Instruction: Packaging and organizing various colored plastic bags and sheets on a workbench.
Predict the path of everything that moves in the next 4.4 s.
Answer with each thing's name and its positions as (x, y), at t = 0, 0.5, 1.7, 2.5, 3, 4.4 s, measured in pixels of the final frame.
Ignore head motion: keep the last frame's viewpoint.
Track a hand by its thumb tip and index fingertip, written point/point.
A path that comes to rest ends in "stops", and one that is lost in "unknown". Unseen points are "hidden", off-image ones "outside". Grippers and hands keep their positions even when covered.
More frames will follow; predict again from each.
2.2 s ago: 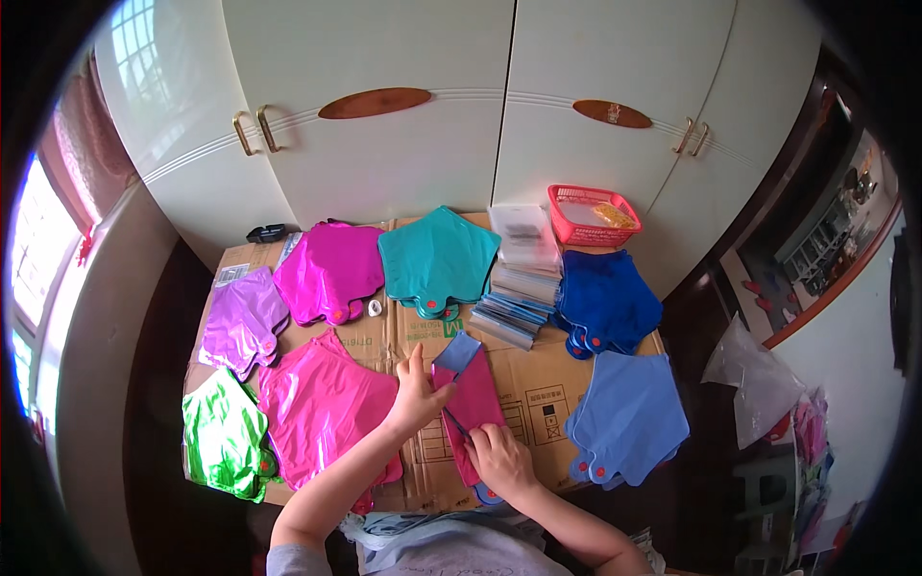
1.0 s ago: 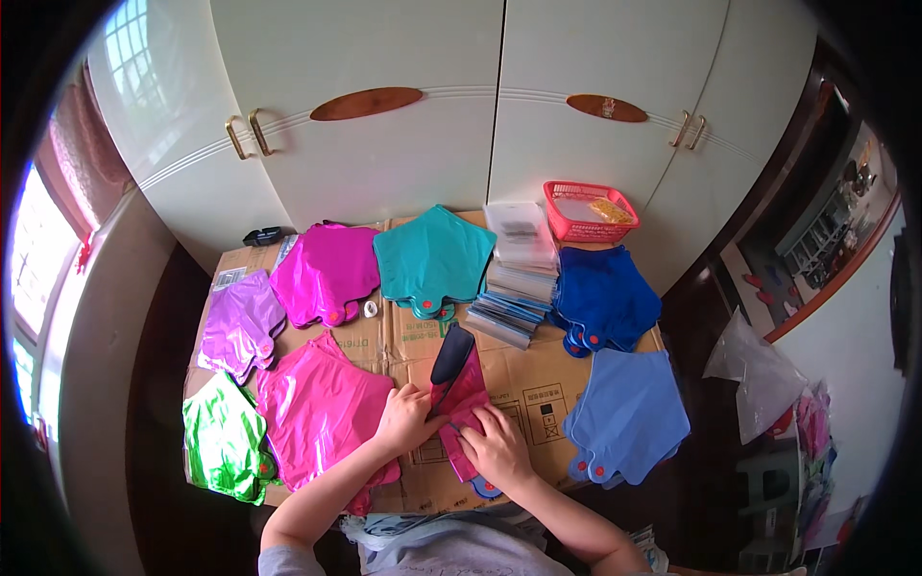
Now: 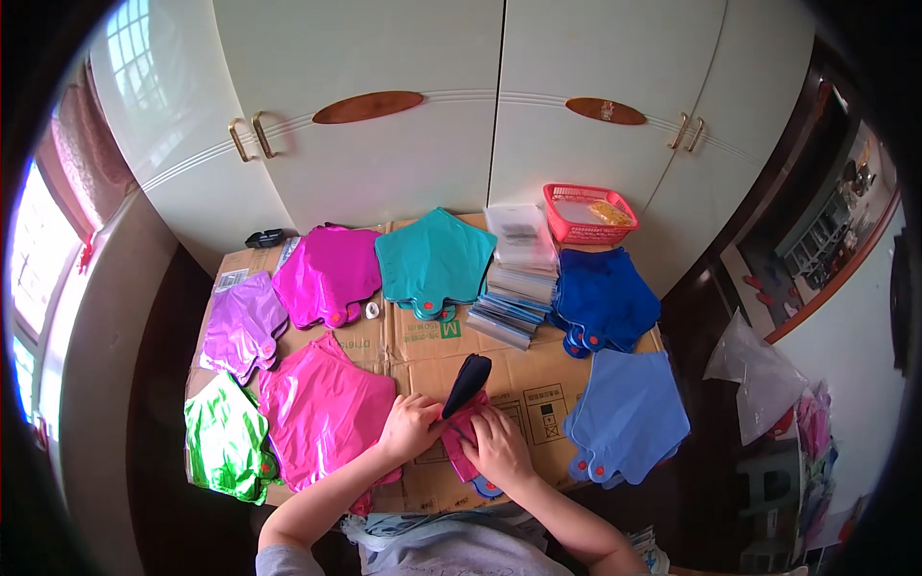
pink and blue folded foil balloon bundle: (464, 413) (459, 403) (462, 414) (477, 433) (487, 443) (485, 444)
left hand: (444, 423)/(441, 415) (436, 428)/(428, 414) (442, 422)/(442, 410) (440, 433)/(445, 425) (443, 442)/(450, 430) (451, 502)/(464, 449)
right hand: (464, 437)/(473, 419) (464, 438)/(474, 420) (464, 437)/(474, 415) (462, 443)/(470, 426) (468, 447)/(485, 415) (513, 424)/(503, 407)

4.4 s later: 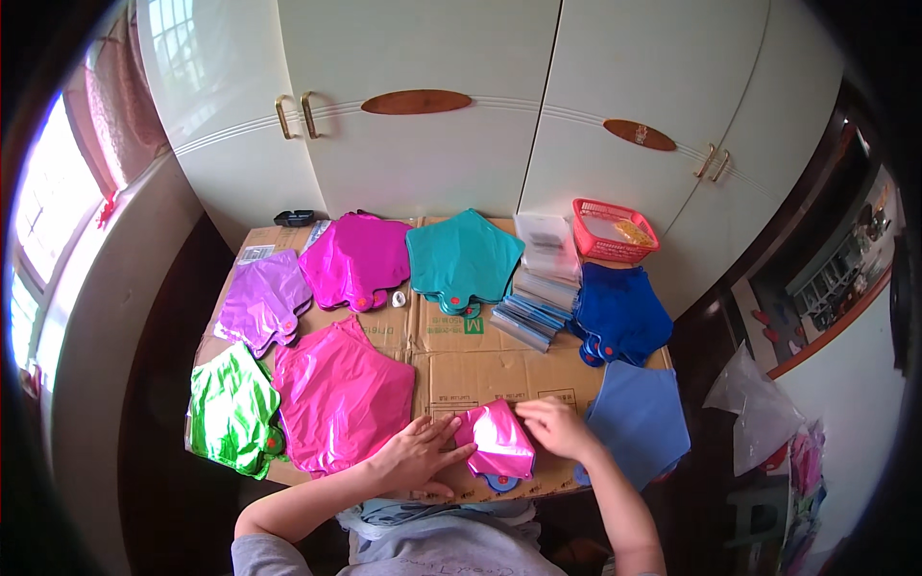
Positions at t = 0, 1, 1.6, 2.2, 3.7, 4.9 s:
pink and blue folded foil balloon bundle: (496, 441) (496, 449) (491, 452) (488, 453) (479, 451) (476, 443)
right hand: (524, 423)/(515, 406) (475, 429)/(468, 395) (473, 441)/(470, 395) (472, 447)/(467, 396) (504, 443)/(507, 448) (498, 438)/(499, 430)

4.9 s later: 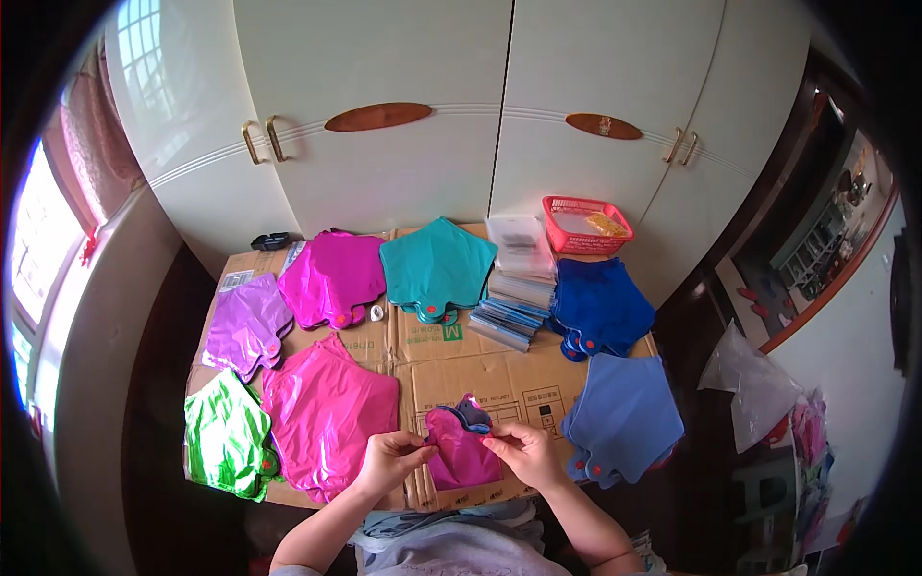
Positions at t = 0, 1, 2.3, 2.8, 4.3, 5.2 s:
pink and blue folded foil balloon bundle: (464, 448) (468, 434) (473, 441) (471, 444) (463, 452) (478, 485)
left hand: (433, 449)/(427, 452) (435, 425)/(437, 422) (436, 446)/(440, 434) (432, 456)/(436, 446) (441, 480)/(443, 436) (489, 350)/(490, 344)
right hand: (485, 441)/(485, 433) (487, 413)/(491, 418) (484, 412)/(478, 406) (483, 422)/(478, 410) (465, 468)/(469, 427) (486, 514)/(487, 469)

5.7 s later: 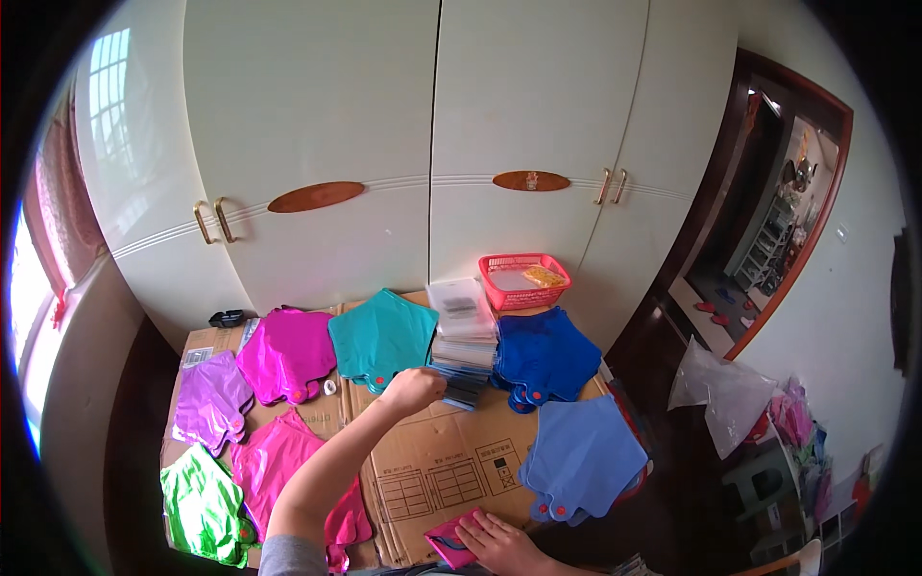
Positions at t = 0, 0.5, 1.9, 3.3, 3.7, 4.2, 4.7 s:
pink and blue folded foil balloon bundle: (455, 540) (502, 459) (424, 473) (411, 499) (433, 473) (424, 497) (426, 497)
grey and blue packaging card: (455, 392) (428, 444) (398, 500) (398, 500) (398, 500) (425, 490) (425, 489)
left hand: (439, 393)/(436, 394) (385, 467)/(395, 458) (386, 477)/(389, 467) (376, 480)/(381, 463) (346, 478)/(348, 461) (402, 545)/(398, 512) (412, 552)/(408, 511)
right hand: (472, 551)/(463, 526) (506, 461)/(499, 454) (433, 484)/(433, 471) (424, 501)/(417, 495) (435, 481)/(440, 473) (429, 498)/(426, 466) (428, 500)/(424, 467)

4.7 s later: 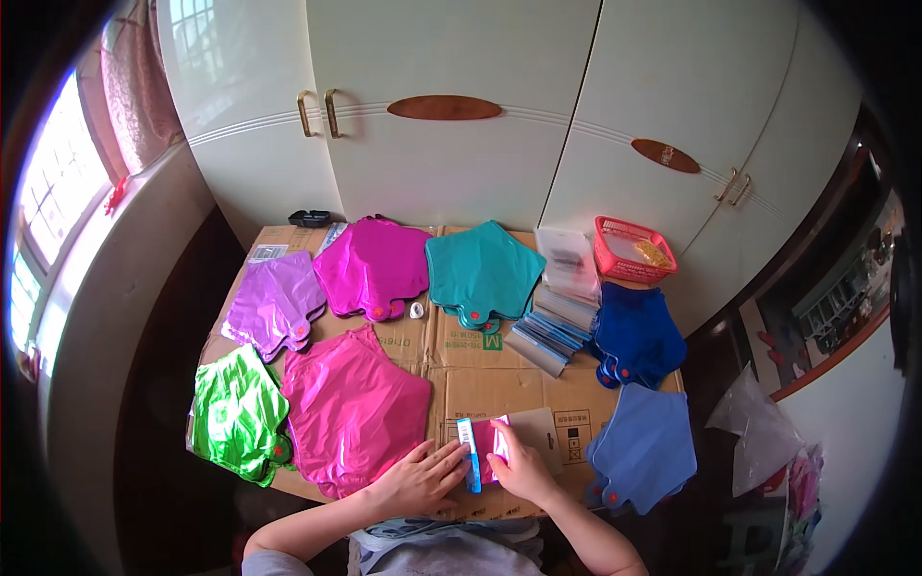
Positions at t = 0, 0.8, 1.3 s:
left hand: (455, 505)/(465, 462) (453, 509)/(489, 475) (457, 514)/(493, 475)
right hand: (489, 455)/(496, 419) (511, 478)/(498, 426) (514, 472)/(498, 429)

